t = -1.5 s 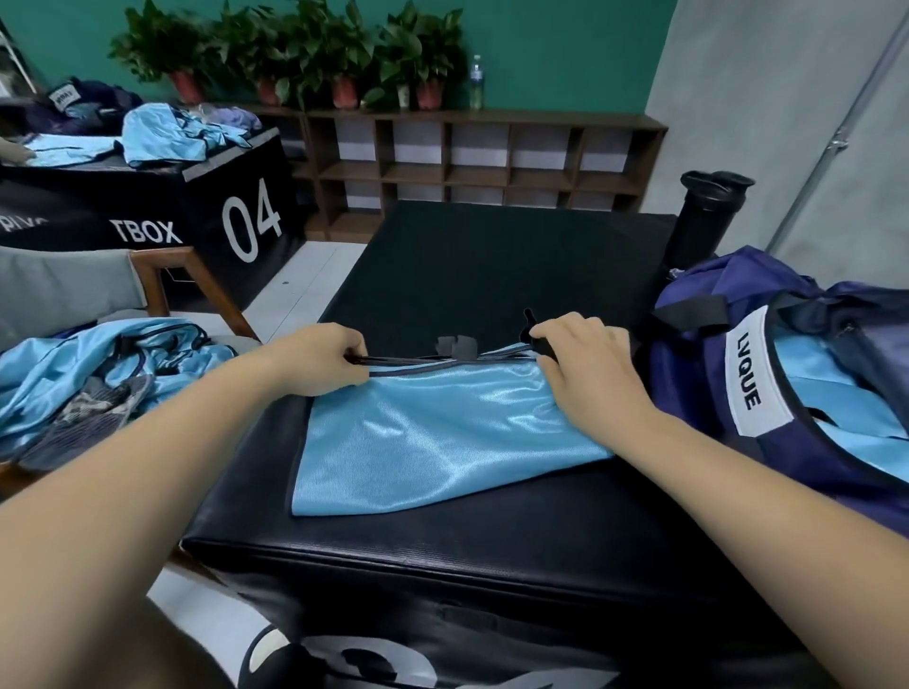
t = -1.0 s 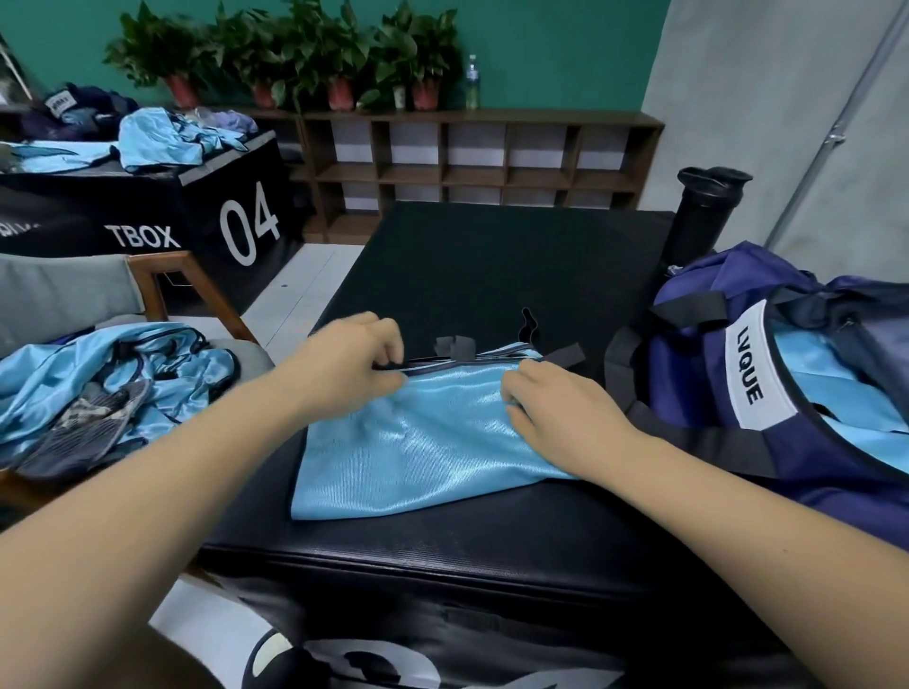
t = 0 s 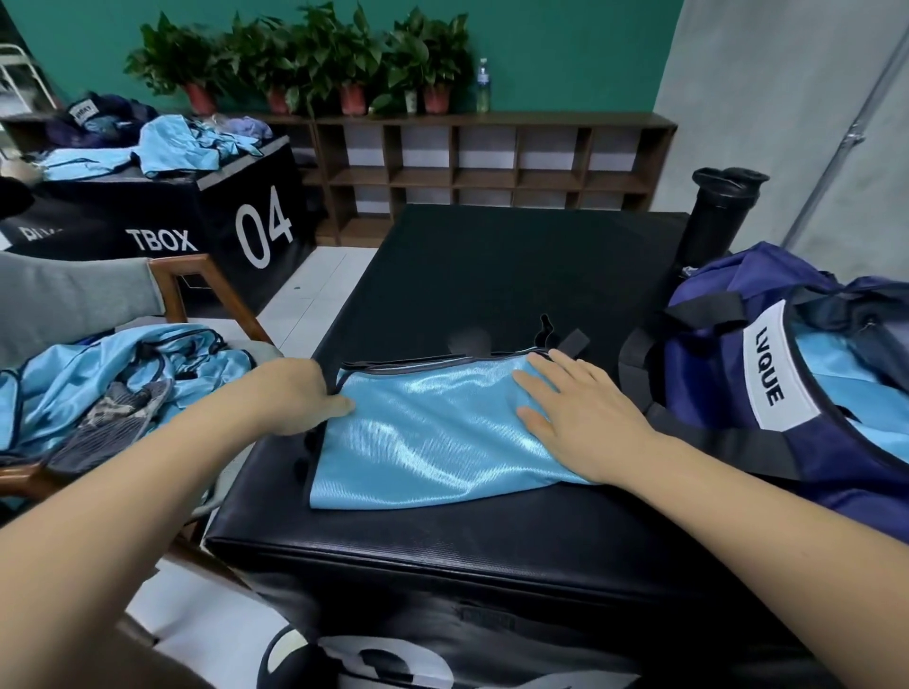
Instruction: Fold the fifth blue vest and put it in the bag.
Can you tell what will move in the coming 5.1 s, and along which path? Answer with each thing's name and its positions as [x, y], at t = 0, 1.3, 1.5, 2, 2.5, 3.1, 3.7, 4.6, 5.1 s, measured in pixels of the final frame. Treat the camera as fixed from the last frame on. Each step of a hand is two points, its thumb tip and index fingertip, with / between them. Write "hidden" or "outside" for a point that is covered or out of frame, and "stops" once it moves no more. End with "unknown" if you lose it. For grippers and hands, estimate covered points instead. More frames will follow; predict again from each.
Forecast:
light blue vest: [447, 430] [462, 426] [472, 433] [475, 449] [476, 413] [479, 418] [495, 442] [496, 451] [519, 447]
left hand: [352, 400]/[309, 416] [464, 357]/[442, 345] [491, 380]/[473, 364] [514, 410]/[509, 391] [452, 500]/[455, 464] [437, 443]/[432, 438] [445, 396]/[430, 408] [447, 401]/[423, 407] [432, 364]/[411, 386]
right hand: [528, 404]/[518, 366] [512, 444]/[499, 415] [516, 445]/[502, 417] [530, 412]/[518, 396] [497, 501]/[491, 460] [511, 453]/[515, 450] [531, 401]/[559, 424] [465, 435]/[479, 416] [491, 434]/[500, 408]

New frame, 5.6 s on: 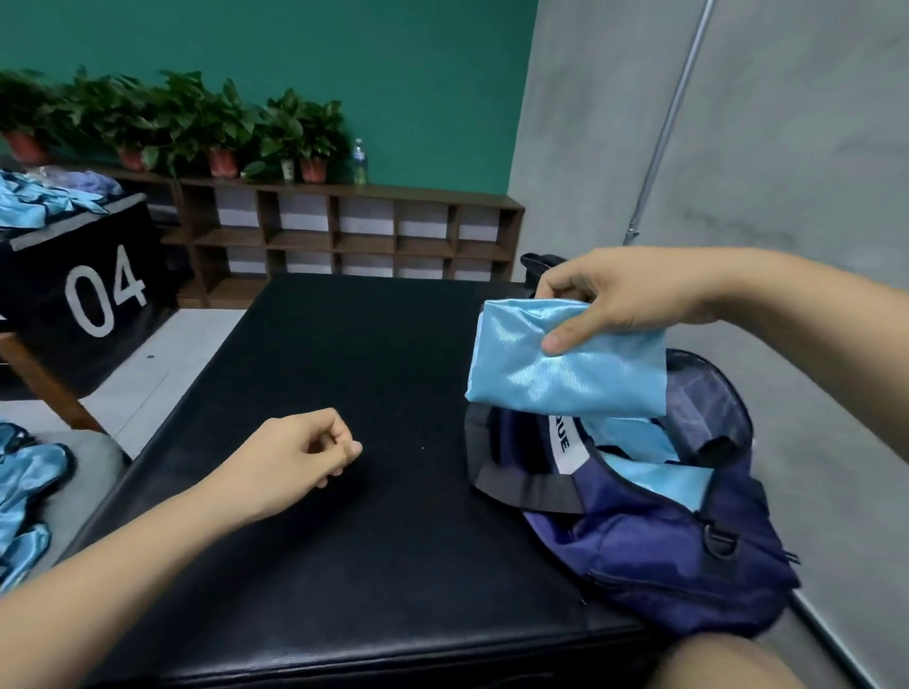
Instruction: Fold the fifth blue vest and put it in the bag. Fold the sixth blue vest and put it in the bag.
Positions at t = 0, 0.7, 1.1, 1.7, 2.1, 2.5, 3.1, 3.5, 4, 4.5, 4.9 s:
light blue vest: [568, 362] [674, 410] [665, 431] [656, 423] [647, 418] [641, 406] [624, 410] [626, 429] stops
purple duffel bag: [646, 497] [646, 497] [646, 497] [649, 494] [650, 497] [654, 489] [665, 483] [687, 486] [416, 428] stops
left hand: [356, 445]/[341, 458] [614, 403]/[624, 395] [632, 422]/[648, 405] [635, 455]/[656, 445] [636, 463]/[673, 434] [695, 446]/[681, 439] [723, 440]/[670, 435] [583, 377]/[569, 379] [328, 400]/[312, 411] [59, 454]/[52, 457] outside
right hand: [544, 353]/[548, 330] [620, 398]/[623, 387] [634, 392]/[622, 378] [716, 353]/[722, 366] [696, 367]/[703, 381] [726, 333]/[725, 347] [719, 342]/[717, 345] [621, 347]/[617, 332] [362, 407]/[356, 389] [215, 470]/[203, 460] [224, 468]/[205, 465]

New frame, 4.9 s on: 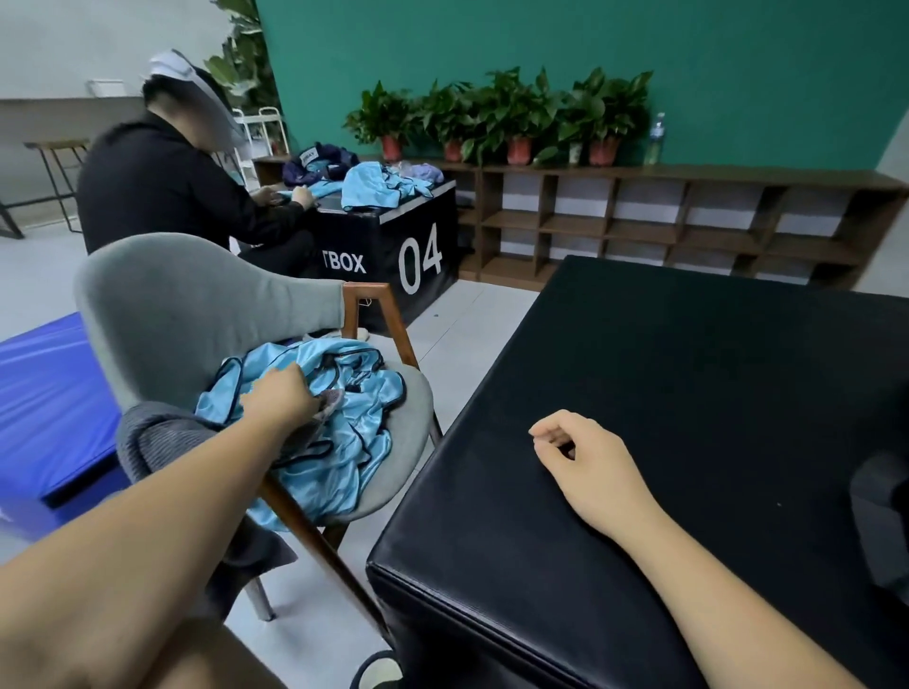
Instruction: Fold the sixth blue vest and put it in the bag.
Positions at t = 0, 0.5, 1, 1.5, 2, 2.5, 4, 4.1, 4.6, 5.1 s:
light blue vest: hidden hidden hidden [332, 363] [415, 341] [521, 342] [647, 377] [659, 376] [662, 467] [559, 414]
left hand: [321, 398]/[297, 396] [295, 402]/[280, 406] [297, 392]/[287, 398] [337, 342]/[326, 315] [433, 246]/[447, 193] [549, 158]/[577, 91] [597, 329]/[632, 299] [626, 315]/[650, 288] [682, 216]/[721, 225] [502, 173]/[523, 188]
right hand: [542, 444]/[529, 437] [541, 447]/[527, 442] [542, 447]/[528, 443] [541, 447]/[529, 443] [519, 436]/[533, 392] [597, 359]/[583, 349] outside outside [735, 265]/[715, 183] [678, 456]/[679, 425]

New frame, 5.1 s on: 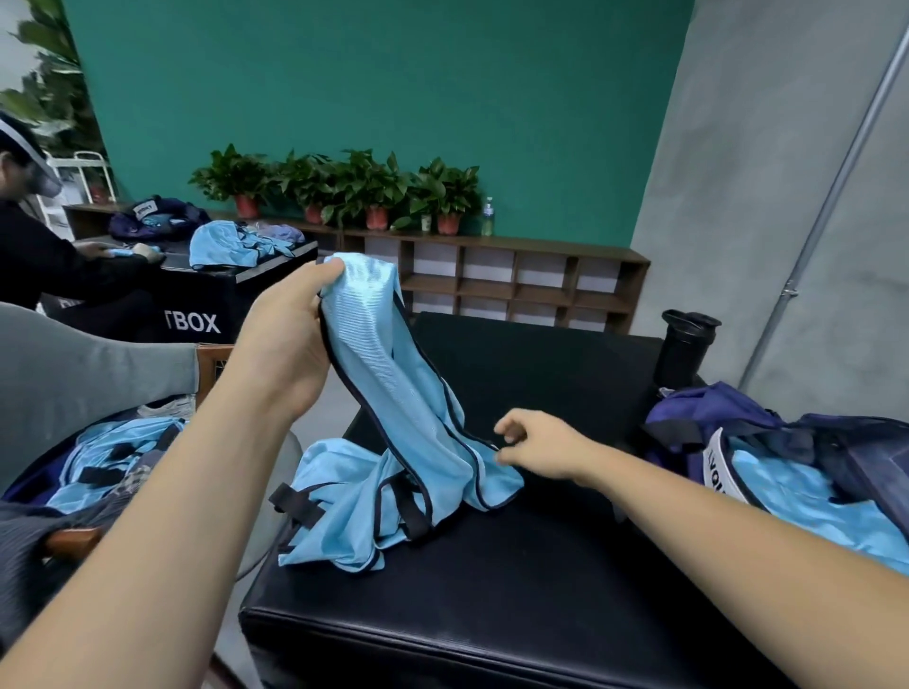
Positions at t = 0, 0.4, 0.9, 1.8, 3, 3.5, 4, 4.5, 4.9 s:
light blue vest: [405, 440] [394, 436] [416, 427] [401, 438] [430, 404] hidden hidden hidden hidden
left hand: [344, 269]/[362, 276] [331, 261]/[338, 263] [346, 258]/[360, 255] [352, 266]/[358, 271] [302, 76]/[326, 73] outside outside outside outside
right hand: [496, 462]/[497, 439] [536, 433]/[547, 442] [565, 359]/[552, 381] [512, 448]/[510, 453] [649, 238]/[631, 252] outside outside outside outside

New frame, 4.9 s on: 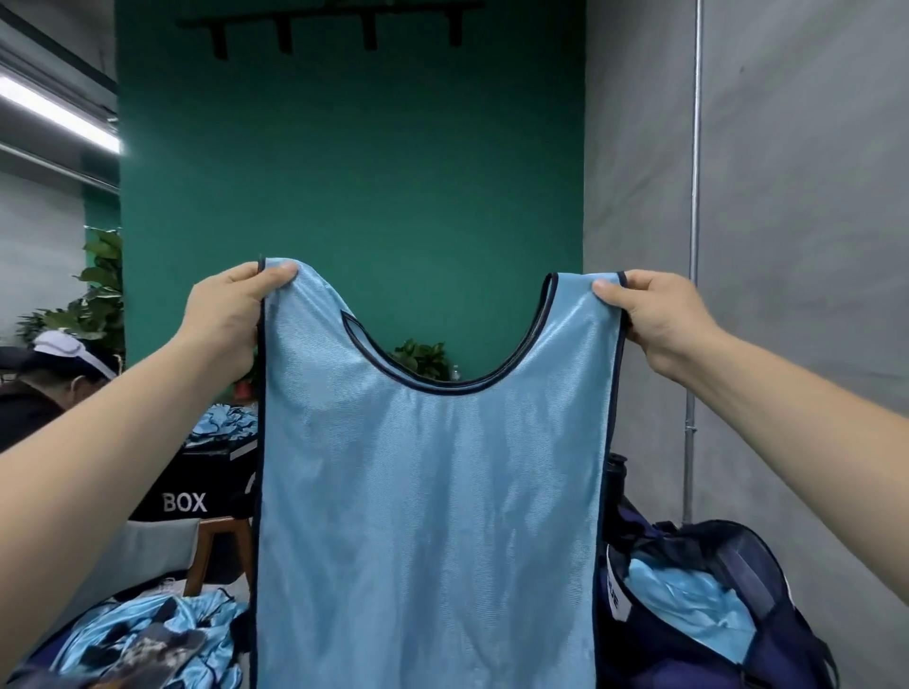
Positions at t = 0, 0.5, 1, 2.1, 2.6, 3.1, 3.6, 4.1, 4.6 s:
light blue vest: [433, 511] [447, 521] [440, 566] [443, 630] [448, 629] [437, 641] [418, 611] [417, 598] [417, 598]
left hand: [300, 270]/[298, 271] [337, 317]/[332, 329] [360, 400]/[353, 410] [379, 510]/[367, 511] [364, 499]/[360, 504] [376, 519]/[382, 521] [368, 536]/[374, 540] [351, 534]/[360, 534] [363, 553]/[369, 553]
right hand: [593, 288]/[591, 291] [577, 325]/[579, 335] [535, 402]/[536, 407] [527, 505]/[531, 507] [460, 506]/[455, 511] [407, 529]/[409, 524] [404, 507]/[410, 502] [394, 517]/[396, 506] [414, 500]/[412, 498]

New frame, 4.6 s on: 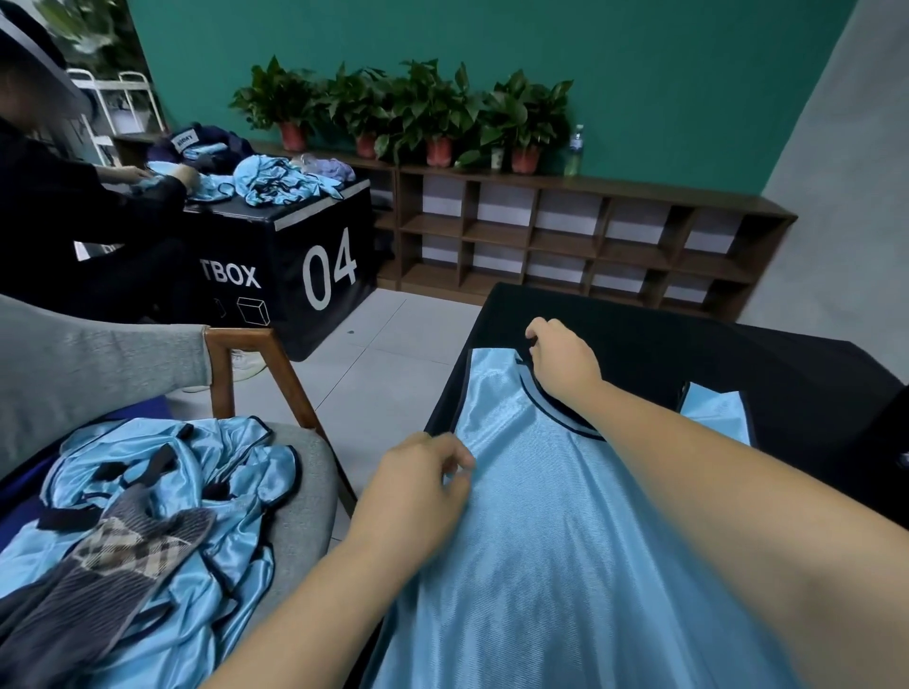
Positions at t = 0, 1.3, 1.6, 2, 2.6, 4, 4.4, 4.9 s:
light blue vest: [554, 554] outside outside outside outside outside outside [607, 637]
left hand: [459, 468]/[471, 471] [543, 608]/[551, 570] outside outside outside outside outside [429, 489]/[425, 507]
right hand: [537, 346]/[533, 342] [665, 533]/[654, 501] outside outside outside outside outside outside

